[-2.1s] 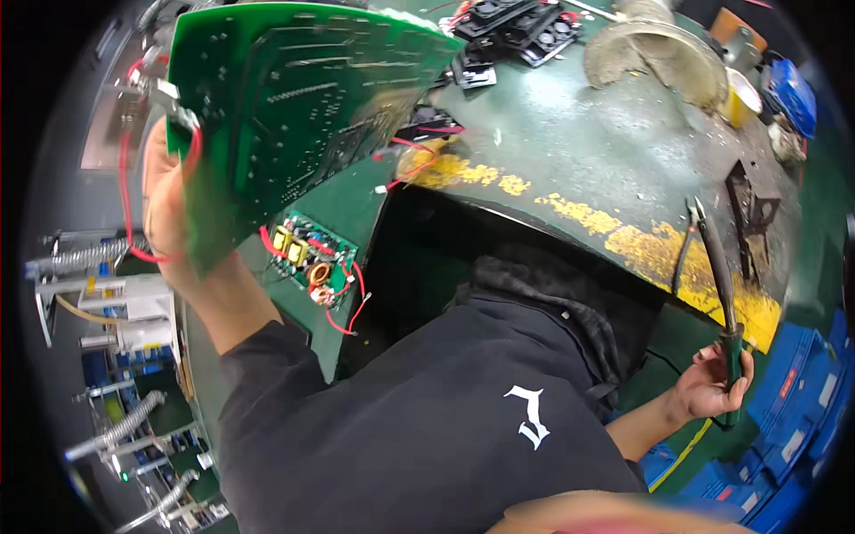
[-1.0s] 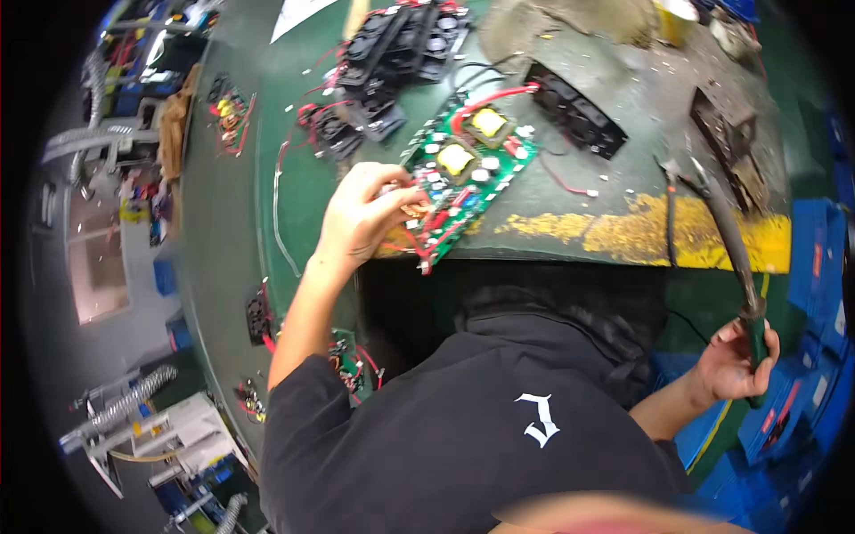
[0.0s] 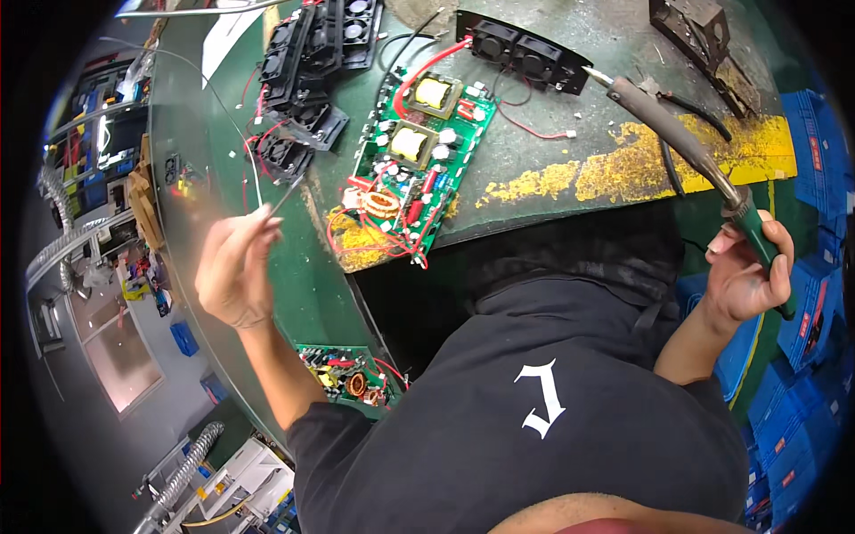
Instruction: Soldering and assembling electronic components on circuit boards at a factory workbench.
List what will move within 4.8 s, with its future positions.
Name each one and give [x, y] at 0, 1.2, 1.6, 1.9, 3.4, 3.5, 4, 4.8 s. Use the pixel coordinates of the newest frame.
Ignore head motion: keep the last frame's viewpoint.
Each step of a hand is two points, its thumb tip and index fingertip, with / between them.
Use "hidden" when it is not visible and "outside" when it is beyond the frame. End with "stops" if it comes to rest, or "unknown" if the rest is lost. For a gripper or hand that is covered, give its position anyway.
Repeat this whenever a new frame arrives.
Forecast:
green-handled soldering iron: [715, 180] [669, 160] [671, 162] [672, 162] [685, 166] [684, 165] [676, 160] [677, 163]
length of silver solder wire: [256, 180] [405, 81] [408, 81] [403, 85] [413, 81] [410, 83] [405, 84] [394, 93]
left hand: [268, 219]/[266, 198] [500, 115]/[505, 97] [500, 114]/[506, 98] [501, 114]/[505, 98] [509, 107]/[513, 90] [509, 105]/[514, 90] [516, 102]/[519, 89] [516, 109]/[520, 97]
right hand: [785, 271]/[767, 217] [746, 232]/[714, 191] [744, 233]/[712, 194] [743, 233]/[710, 194] [757, 242]/[729, 200] [756, 239]/[728, 195] [750, 227]/[720, 188] [750, 228]/[720, 189]

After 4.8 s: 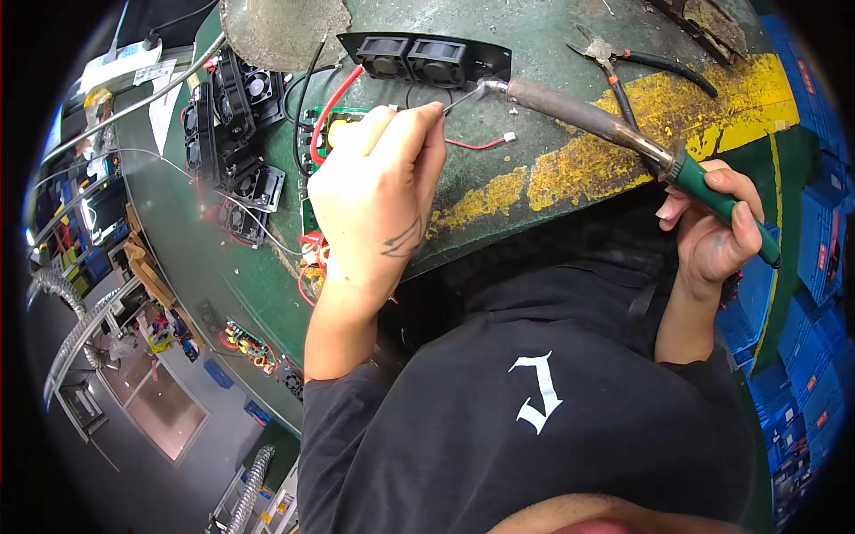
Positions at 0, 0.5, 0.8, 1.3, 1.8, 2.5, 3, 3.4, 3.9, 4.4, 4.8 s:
black dual-fan panel: [425, 60] [425, 60] [425, 60] [425, 60] [425, 60] [425, 60] [460, 65] [430, 84] [459, 57] [419, 91] [448, 70]
green-handled soldering iron: [648, 147] [772, 119] [789, 91] [769, 38] [733, 6] outside outside stops
length of silver solder wire: [259, 227] [233, 237] [292, 78] [327, 60] [332, 62] [384, 37] [412, 36] [382, 63] [427, 31] [385, 59] [424, 30]
cutting pliers with black and orange handles: [609, 60] [609, 60] [609, 60] [609, 60] [609, 60] [609, 60] [609, 60] [612, 92] [555, 92] [535, 129] [536, 108]
left hand: [438, 128]/[435, 115] [328, 164]/[313, 128] [274, 113]/[272, 84] [321, 71]/[313, 56] [334, 62]/[325, 52] [388, 38]/[378, 2] [420, 53]/[420, 26] [419, 100]/[404, 68] [423, 50]/[424, 12] [418, 95]/[394, 47] [428, 69]/[412, 34]
right hand: [749, 212]/[708, 167] [821, 227]/[803, 169] [840, 196]/[817, 136] unknown

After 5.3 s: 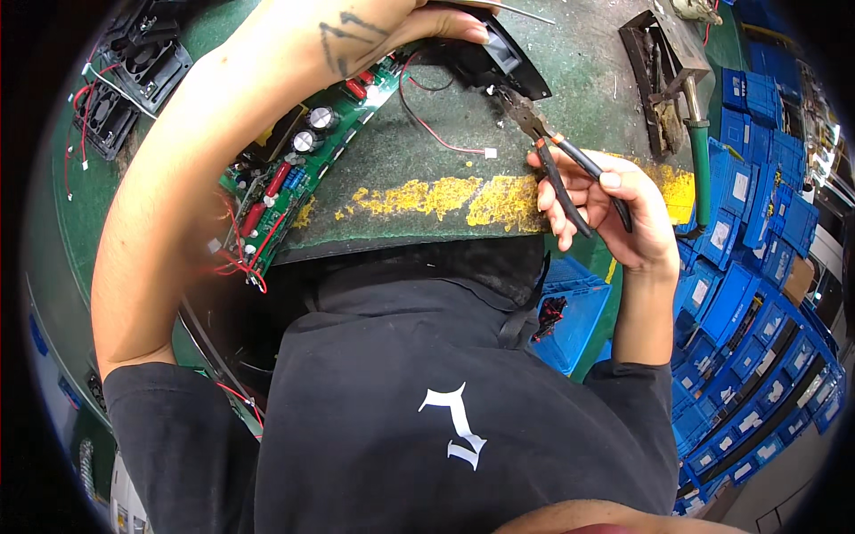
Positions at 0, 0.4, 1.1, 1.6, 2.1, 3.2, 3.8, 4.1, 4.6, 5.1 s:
length of silver solder wire: [510, 9] [515, 10] [522, 11] [525, 11] [525, 12] [524, 18] stops
right hand: [607, 169]/[533, 155] [607, 167]/[535, 154] [608, 166]/[534, 155] [607, 166]/[533, 152] [606, 165]/[535, 150] [589, 198]/[548, 165] [597, 165]/[534, 163] [595, 162]/[533, 160] unknown

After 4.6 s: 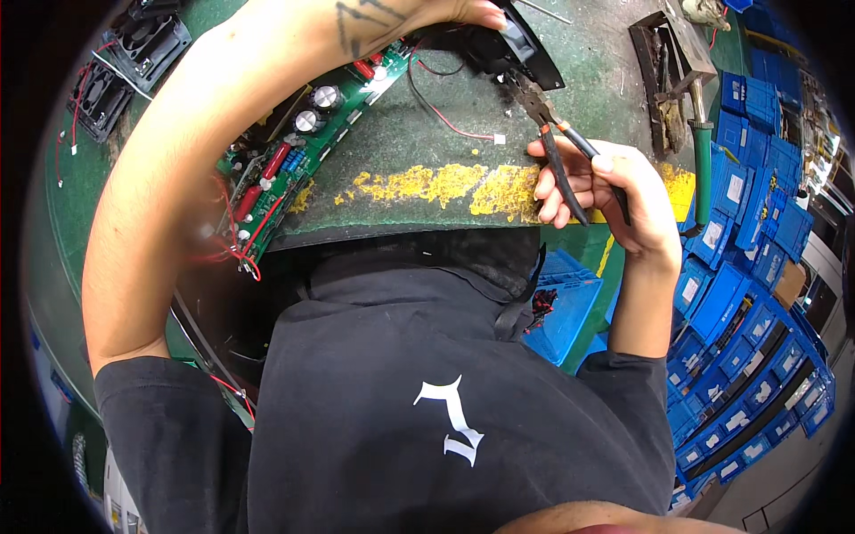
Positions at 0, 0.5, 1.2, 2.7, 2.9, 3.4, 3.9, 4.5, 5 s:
black dual-fan panel: [508, 44] [510, 43] [512, 44] [485, 48] [487, 51] [479, 57] [481, 63] [502, 56] [516, 60]
length of silver solder wire: [542, 11] [545, 10] [535, 13] [504, 9] [532, 9] [513, 6] [495, 12] outside [530, 12]
cutting pliers with black and orange handles: [549, 125] [548, 122] [549, 123] [548, 157] [542, 169] [499, 151] [501, 147] [503, 139] [505, 136]
left hand: [502, 31]/outside [502, 31]/outside [505, 32]/outside [476, 29]/outside [514, 51]/[563, 5] [509, 49]/[544, 8] [490, 34]/outside [529, 43]/outside [504, 28]/outside

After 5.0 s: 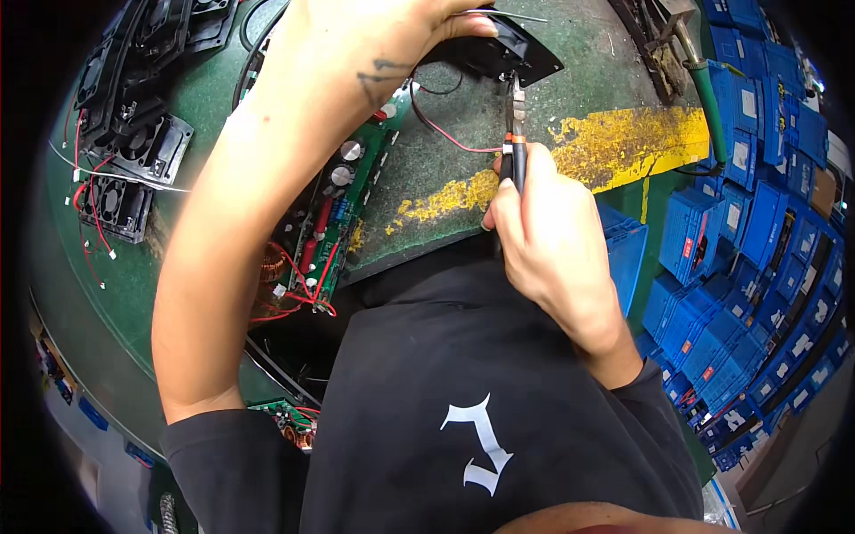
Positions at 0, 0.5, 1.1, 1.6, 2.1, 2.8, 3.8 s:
black dual-fan panel: [500, 48] [491, 46] [490, 45] [496, 44] [491, 42] [495, 28] [470, 30]
length of silver solder wire: [497, 12] [481, 9] [492, 12] [512, 6] outside hidden hidden
cutting pliers with black and orange handles: [514, 131] [507, 122] [515, 123] [523, 118] [503, 103] [626, 82] hidden
left hand: [479, 36]/[477, 3] [478, 35]/[474, 3] [506, 41]/outside [484, 33]/[471, 2] [472, 19]/outside [497, 10]/outside [309, 482]/[326, 494]
right hand: [508, 187]/[507, 174] [497, 175]/[518, 176] [505, 170]/[517, 175] [507, 163]/[509, 180] [491, 148]/[500, 158] [619, 68]/[618, 84] outside

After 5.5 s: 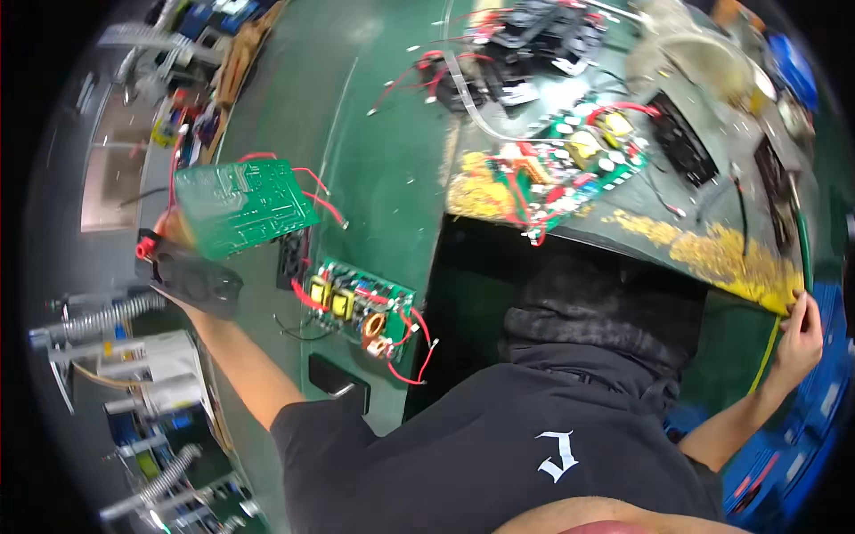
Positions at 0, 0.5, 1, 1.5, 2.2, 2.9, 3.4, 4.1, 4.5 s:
black dual-fan panel: [683, 136] [683, 136] [683, 136] [683, 136] [683, 136] [683, 136] [683, 136] [683, 136] [672, 119]
green-handled soldering iron: [798, 214] [798, 214] [798, 214] [795, 203] [815, 235] [813, 276] [821, 330] [731, 198] [708, 197]
small green circuit board with black socket panel: [240, 207] [365, 96] [351, 143] [398, 130] stops
left hand: [162, 228]/[173, 212] [327, 87]/[334, 77] [325, 123]/[329, 112] [589, 83]/[595, 59] [621, 110]/[619, 84] [607, 81]/[622, 67] [620, 117]/[633, 100] [618, 122]/[623, 107] [629, 134]/[633, 123]
right hand: [802, 296]/[799, 290] [816, 334]/[815, 327] [817, 282]/[823, 252] [808, 279]/[803, 244] [835, 292]/[828, 258] [827, 344]/[824, 312] [818, 408]/[825, 376] [705, 263]/[709, 247] [675, 263]/[684, 242]

